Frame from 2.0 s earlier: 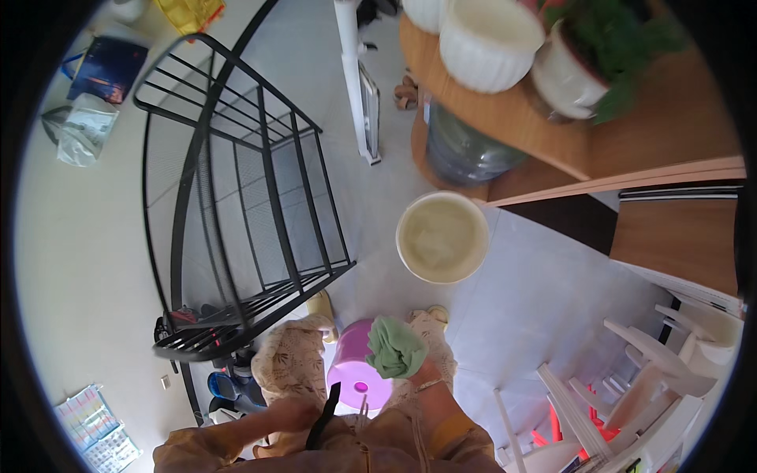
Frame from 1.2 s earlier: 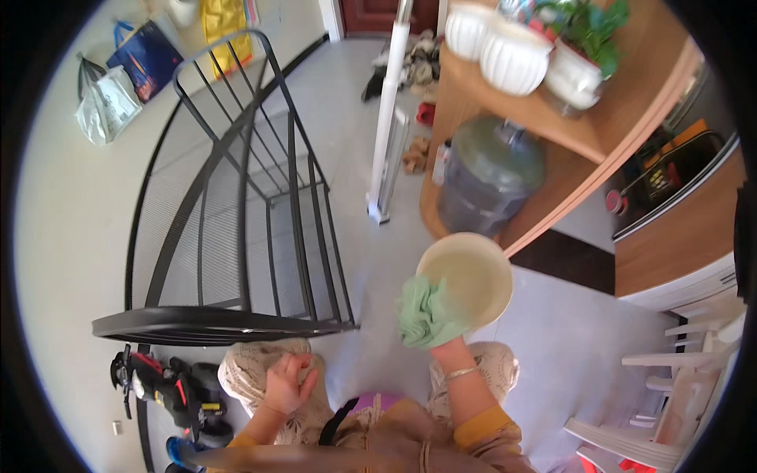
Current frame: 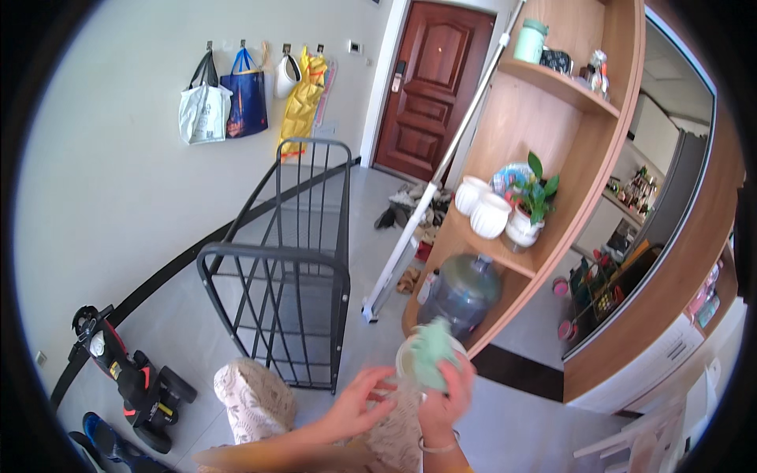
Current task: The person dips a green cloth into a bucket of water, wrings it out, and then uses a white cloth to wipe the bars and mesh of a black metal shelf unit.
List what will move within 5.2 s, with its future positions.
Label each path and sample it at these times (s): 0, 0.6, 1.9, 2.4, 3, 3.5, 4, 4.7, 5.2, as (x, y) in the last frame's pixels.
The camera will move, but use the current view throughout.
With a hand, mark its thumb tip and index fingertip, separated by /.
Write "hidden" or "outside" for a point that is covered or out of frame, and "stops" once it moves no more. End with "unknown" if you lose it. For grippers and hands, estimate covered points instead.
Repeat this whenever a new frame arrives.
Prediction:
green cloth: (431, 352) (477, 353) (422, 388) (450, 359) (447, 355) (447, 359) (448, 361) (455, 364) (495, 345)
left hand: (389, 405)/(390, 374) (360, 398)/(364, 390) (454, 381)/(453, 379) (442, 356)/(444, 365) (447, 356)/(455, 359) (450, 352)/(450, 365) (454, 347)/(447, 359) (465, 366)/(461, 362) (434, 370)/(434, 346)
right hand: (432, 378)/(434, 361) (467, 366)/(486, 348) (422, 386)/(421, 379) (460, 355)/(460, 346) (452, 350)/(447, 353) (452, 348)/(447, 358) (448, 361)/(445, 365) (457, 368)/(452, 367) (507, 353)/(512, 343)

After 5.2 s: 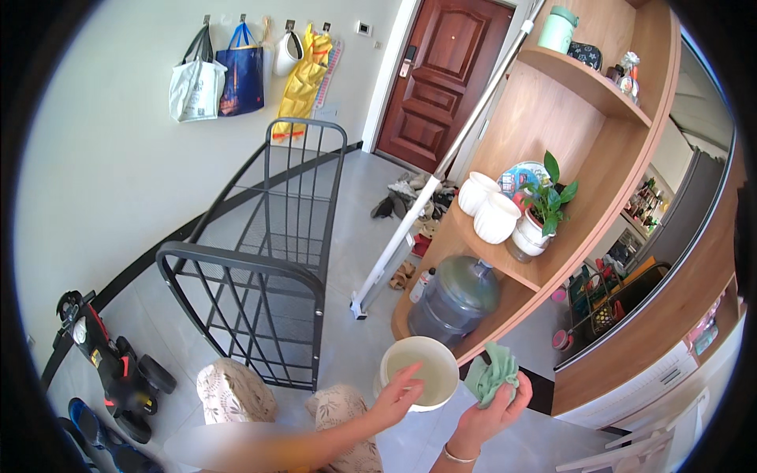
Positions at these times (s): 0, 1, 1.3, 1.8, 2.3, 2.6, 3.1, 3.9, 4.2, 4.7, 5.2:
green cloth: (493, 374) (417, 402) (410, 397) (400, 402) (412, 401) (421, 393) (419, 407) (405, 396) stops
white cloth: hidden hidden hidden hidden hidden hidden (407, 383) (420, 378) (445, 372) (427, 371) hidden
left hand: (424, 390)/(426, 364) (404, 400)/(404, 390) (384, 400)/(391, 388) (374, 399)/(383, 386) (374, 400)/(387, 390) (398, 410)/(403, 402) (411, 429)/(414, 405) (430, 416)/(421, 401) (422, 382)/(415, 385) (432, 368)/(437, 374) (434, 376)/(426, 379)
right hand: (506, 384)/(512, 373) (412, 401)/(416, 383) (409, 394)/(415, 379) (389, 404)/(405, 382) (419, 397)/(427, 388) (421, 394)/(422, 388) (410, 396)/(409, 397) (426, 373)/(430, 374) (457, 368)/(458, 364) (431, 375)/(426, 375) (410, 400)/(407, 395)

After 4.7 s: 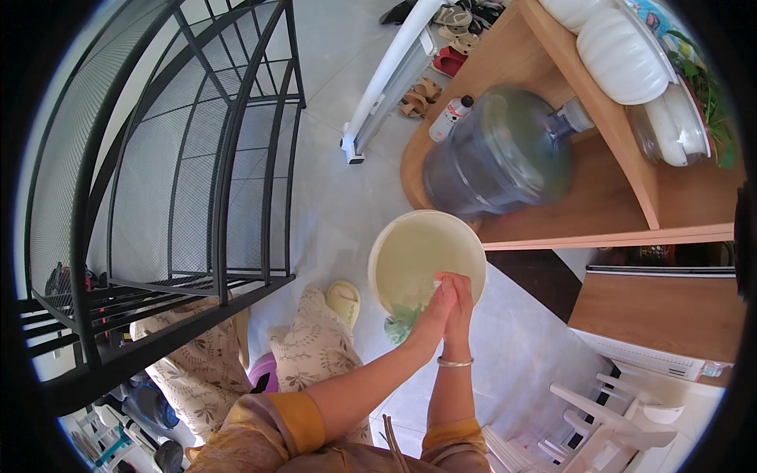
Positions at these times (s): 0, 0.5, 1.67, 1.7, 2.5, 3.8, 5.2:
white cloth: (440, 284) hidden hidden hidden (453, 271) (454, 278) (224, 402)
left hand: (448, 286)/(455, 280) (450, 295)/(438, 285) (451, 298)/(446, 293) (452, 298)/(448, 293) (440, 274)/(447, 262) (473, 291)/(455, 279) (164, 347)/(172, 331)
right hand: (446, 282)/(440, 277) (418, 280)/(415, 271) (401, 296)/(393, 287) (401, 296)/(393, 286) (450, 283)/(451, 273) (466, 264)/(457, 279) (256, 409)/(228, 379)

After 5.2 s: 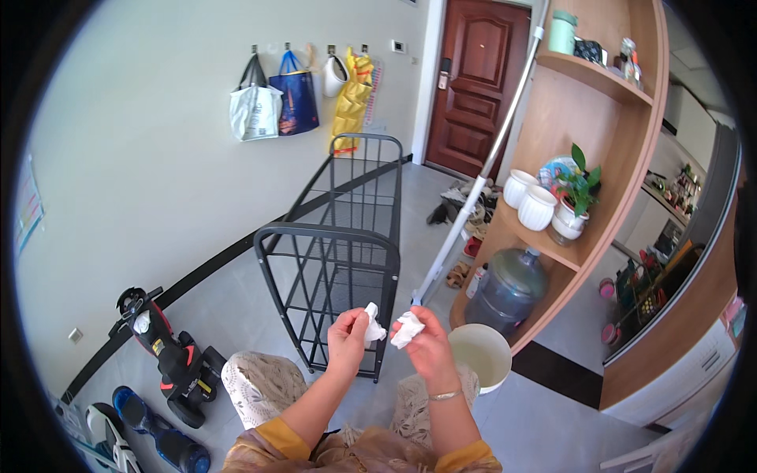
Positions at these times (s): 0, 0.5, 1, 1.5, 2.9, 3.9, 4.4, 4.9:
white cloth: (402, 328) (348, 331) (322, 323) (392, 331) (358, 327) (354, 335) (331, 242) (329, 241)
left hand: (365, 315)/(371, 312) (335, 326)/(338, 322) (306, 314)/(310, 310) (321, 311)/(331, 309) (305, 317)/(308, 313) (343, 320)/(357, 304) (260, 253)/(255, 233) (251, 235)/(268, 235)
right hand: (414, 336)/(413, 311) (366, 340)/(365, 322) (351, 337)/(345, 315) (384, 333)/(374, 328) (416, 319)/(417, 306) (357, 327)/(364, 317) (350, 228)/(346, 215) (271, 238)/(276, 234)

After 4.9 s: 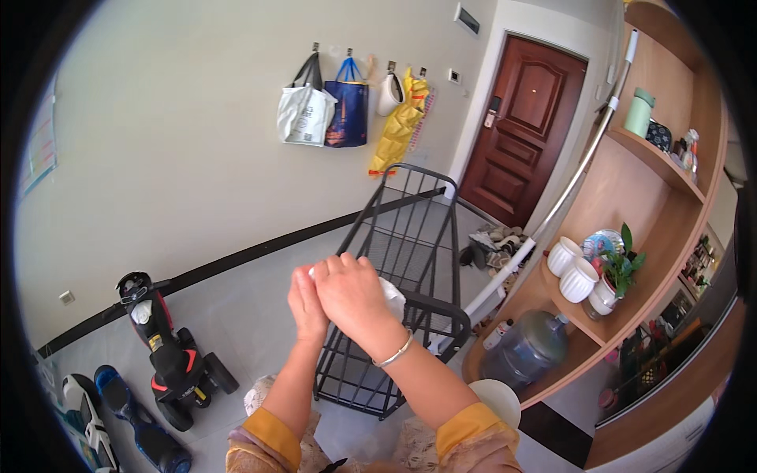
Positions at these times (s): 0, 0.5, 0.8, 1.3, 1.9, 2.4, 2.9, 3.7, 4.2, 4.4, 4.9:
white cloth: (389, 297) (396, 315) (432, 342) (428, 332) (369, 394) (392, 347) (321, 319) (378, 314) (378, 323) (436, 309) (432, 320)
black metal shelf unit: (396, 284) (391, 285) (389, 286) (398, 278) (395, 307) (395, 292) (368, 287) (349, 298) (340, 305) (343, 303) (329, 307)
left hand: (297, 270)/(314, 270) (297, 265)/(303, 272) (303, 266)/(306, 270) (404, 295)/(401, 294) (333, 298)/(326, 305) (375, 332)/(368, 335) (294, 291)/(285, 290) (283, 308)/(280, 308) (317, 317)/(314, 317) (319, 315)/(317, 315) (285, 308)/(282, 311)
right hand: (322, 280)/(329, 276) (405, 308)/(415, 292) (451, 332)/(456, 314) (447, 328)/(452, 309) (380, 376)/(385, 358) (390, 335)/(397, 319) (329, 307)/(334, 291) (389, 306)/(390, 290) (391, 317)/(386, 302) (447, 304)/(446, 289) (448, 311)/(448, 298)

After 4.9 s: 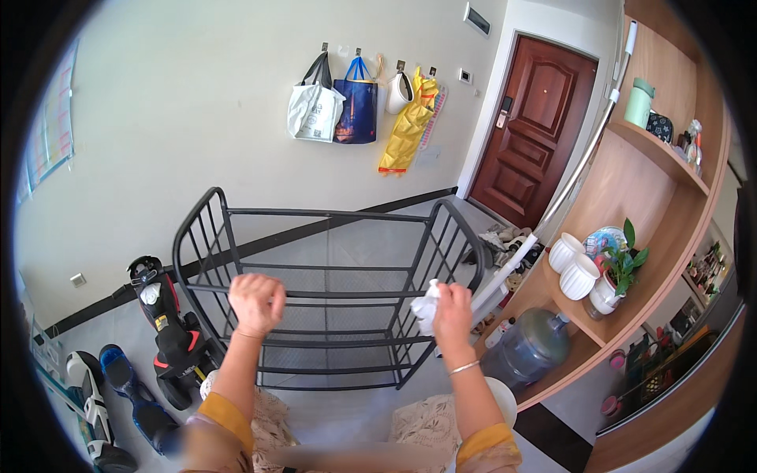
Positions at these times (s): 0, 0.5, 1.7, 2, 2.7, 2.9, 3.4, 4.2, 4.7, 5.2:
white cloth: (425, 307) (431, 359) (457, 261) (454, 258) (457, 262) (448, 261) (442, 283) (350, 338) (363, 356) (371, 266)
black metal shelf unit: (329, 293) (312, 295) (323, 296) (322, 292) (338, 288) (338, 289) (340, 284) (311, 277) (315, 279) (319, 273)
left hand: (281, 286)/(278, 288) (452, 316)/(446, 287) (466, 371)/(457, 337) (464, 362)/(456, 340) (422, 363)/(417, 345) (399, 360)/(396, 344) (363, 364)/(358, 347) (249, 296)/(233, 289) (353, 316)/(351, 315) (349, 322)/(350, 322)
right hand: (441, 299)/(441, 286) (453, 344)/(461, 334) (456, 242)/(457, 236) (454, 239)/(450, 237) (463, 241)/(460, 241) (455, 240)/(451, 243) (455, 255)/(444, 253) (383, 324)/(384, 310) (361, 322)/(360, 313) (374, 259)/(378, 254)

